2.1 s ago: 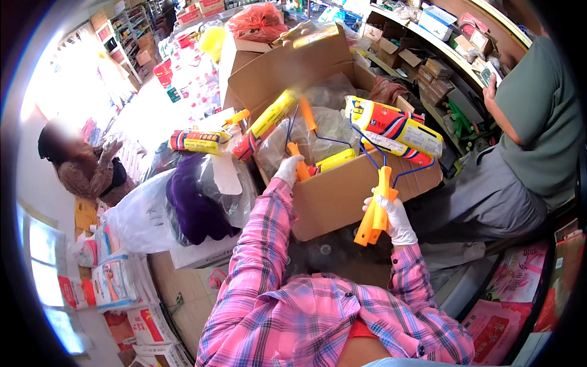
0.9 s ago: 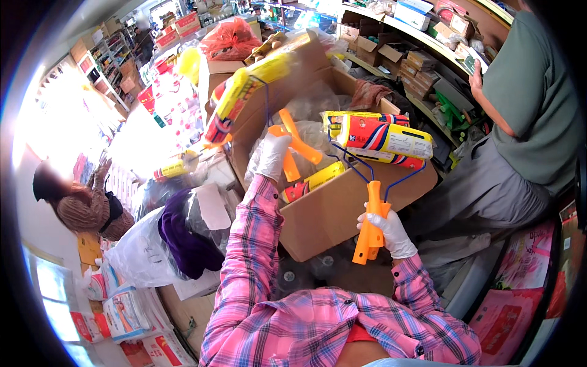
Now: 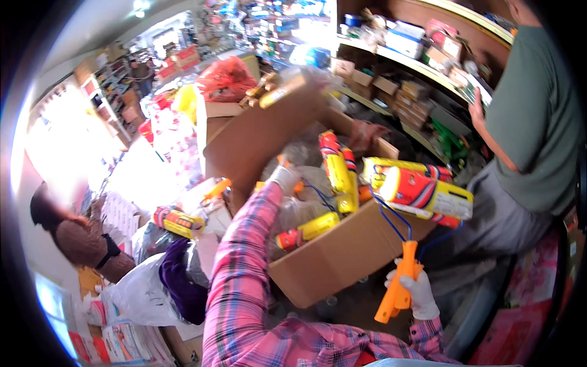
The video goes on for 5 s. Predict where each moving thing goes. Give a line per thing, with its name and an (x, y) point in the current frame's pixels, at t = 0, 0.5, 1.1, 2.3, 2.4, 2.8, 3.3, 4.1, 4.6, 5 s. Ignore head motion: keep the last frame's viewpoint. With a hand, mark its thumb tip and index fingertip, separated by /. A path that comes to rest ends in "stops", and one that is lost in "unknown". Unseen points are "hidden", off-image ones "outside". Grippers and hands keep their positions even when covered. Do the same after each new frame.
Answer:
bunch of yellow-handled paint rollers: (411, 211) (415, 214) (416, 218) (431, 236) (430, 237) (421, 242) (402, 232) (376, 201) (360, 191) (359, 184)
bunch of orange-handled paint rollers: (328, 179) (322, 178) (308, 192) (297, 179) (297, 179) (300, 205) (305, 211) (263, 196) (246, 199) (233, 197)
orange-handled paint roller: (312, 228) (312, 228) (313, 232) (345, 167) (345, 161) (329, 192) (348, 199) (303, 236) stops
left hand: (291, 188)/(294, 178) (278, 203)/(282, 190) (274, 230)/(273, 218) (309, 219)/(314, 211) (310, 217)/(315, 207) (318, 237)/(330, 228) (329, 255)/(328, 248) (283, 241)/(280, 236) (275, 244)/(270, 238) (271, 248)/(265, 240)
right hand: (402, 278)/(400, 262) (403, 280)/(400, 266) (399, 280)/(394, 266) (399, 297)/(393, 282) (400, 297)/(394, 281) (400, 298)/(393, 275) (389, 274)/(380, 262) (372, 241)/(369, 238) (365, 195)/(362, 202) (375, 180)/(371, 187)

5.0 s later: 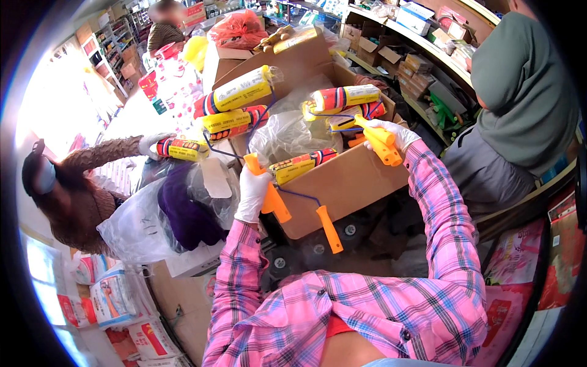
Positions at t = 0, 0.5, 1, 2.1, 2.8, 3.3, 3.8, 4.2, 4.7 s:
bunch of orange-handled paint rollers: (238, 123) (243, 125) (245, 129) (266, 144) (279, 166) (283, 164) (285, 160) (292, 136) (291, 148)
orange-handled paint roller: (297, 169) (297, 169) (297, 169) (345, 109) hidden hidden hidden (271, 164) (276, 169)
left hand: (268, 174)/(263, 166) (274, 179)/(267, 170) (273, 183)/(267, 175) (291, 189)/(292, 177) (292, 193)/(303, 193) (285, 196)/(297, 195) (291, 206)/(290, 200) (287, 198)/(294, 196) (289, 196)/(296, 198)
right hand: (370, 122)/(365, 130) (366, 126)/(366, 131) (376, 112)/(384, 103) (340, 199)/(340, 185) (297, 207)/(299, 198) (293, 198)/(289, 194) (295, 202)/(293, 192) (325, 184)/(303, 166) (311, 195)/(303, 181)

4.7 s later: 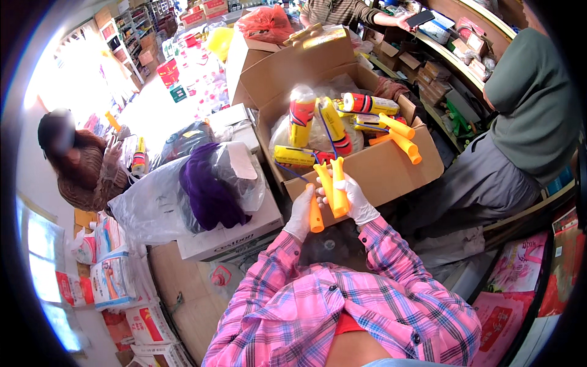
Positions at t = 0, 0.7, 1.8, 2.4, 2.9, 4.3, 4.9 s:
bunch of orange-handled paint rollers: (319, 138) (315, 151) (301, 153) (297, 158) (295, 160) (312, 159) (315, 157)
left hand: (311, 186)/(317, 188) (318, 185)/(321, 183) (312, 182)/(328, 183) (323, 183)/(332, 186) (322, 190)/(320, 187) (331, 193)/(329, 191) (335, 195)/(332, 192)
right hand: (335, 184)/(327, 171) (325, 201)/(329, 188) (320, 198)/(324, 179) (317, 210)/(320, 191) (326, 194)/(326, 197) (316, 215)/(315, 203) (321, 218)/(324, 198)

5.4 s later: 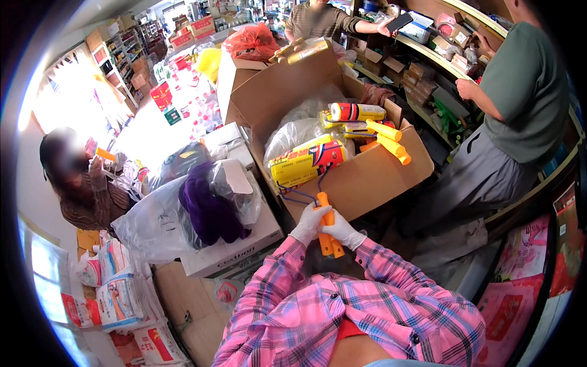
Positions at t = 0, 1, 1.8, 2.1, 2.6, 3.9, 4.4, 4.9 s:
bunch of orange-handled paint rollers: (308, 172) (307, 174) (309, 171) (308, 171) (308, 171) (305, 172) (307, 171) (313, 153)
left hand: (329, 206)/(328, 203) (327, 212)/(325, 206) (327, 212)/(325, 207) (326, 212)/(324, 206) (328, 212)/(325, 206) (325, 213)/(324, 207) (325, 211)/(323, 205) (333, 195)/(331, 188)
right hand: (319, 227)/(319, 210) (315, 231)/(321, 208) (315, 232)/(321, 209) (313, 232)/(321, 208) (314, 232)/(322, 208) (313, 232)/(320, 208) (313, 231)/(321, 209) (318, 218)/(326, 195)

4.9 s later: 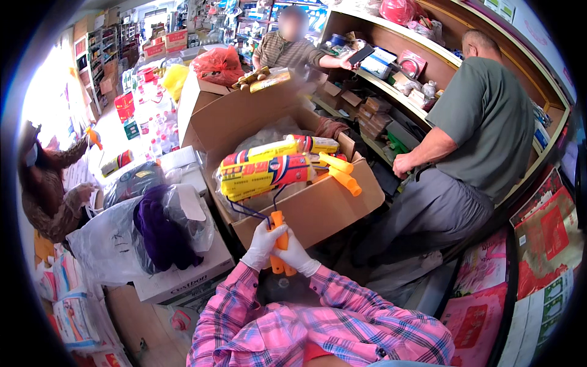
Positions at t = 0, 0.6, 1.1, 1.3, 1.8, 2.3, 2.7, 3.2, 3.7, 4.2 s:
bunch of orange-handled paint rollers: (266, 183) (290, 204) (287, 215) (286, 218) (297, 213) (329, 198) (435, 143) (452, 137) (318, 201) (327, 209)
left hand: (285, 226)/(282, 219) (307, 253)/(301, 245) (302, 260)/(298, 254) (302, 262)/(298, 256) (300, 265)/(297, 251) (273, 256)/(270, 240) (273, 240)/(264, 216) (274, 239)/(263, 210) (265, 241)/(255, 208) (265, 242)/(258, 208)
right hand: (270, 248)/(277, 225) (288, 277)/(289, 257) (284, 283)/(281, 271) (281, 286)/(279, 275) (289, 280)/(286, 269) (313, 277)/(309, 268) (400, 218)/(397, 205) (404, 196)/(404, 185) (298, 274)/(302, 260) (295, 278)/(299, 263)

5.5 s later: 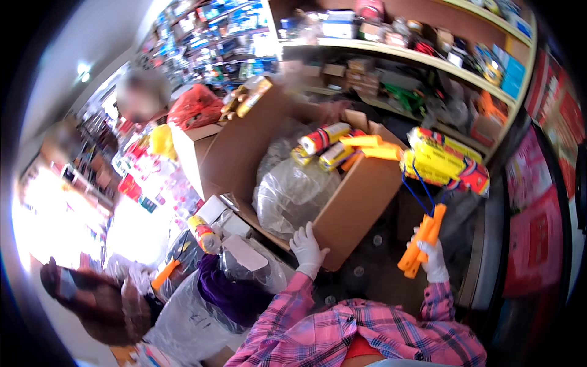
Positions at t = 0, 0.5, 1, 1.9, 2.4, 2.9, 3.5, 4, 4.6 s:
bunch of orange-handled paint rollers: (440, 179) (419, 128) (356, 124) (262, 178) (164, 241) (183, 258) (175, 275) (169, 271) (169, 271)
left hand: (328, 249)/(308, 223) (328, 251)/(308, 224) (327, 250)/(308, 223) (315, 297)/(304, 291) (292, 330)/(281, 324) (263, 360)/(253, 355) (208, 332)/(204, 321) (203, 333)/(204, 324) (231, 335)/(226, 327)
right hand: (420, 243)/(419, 228) (420, 201)/(411, 183) (391, 201)/(371, 185) (307, 233)/(296, 230) (206, 306)/(203, 302) (200, 308)/(201, 304) (217, 332)/(214, 322) (286, 279)/(277, 272) (355, 148)/(350, 112)

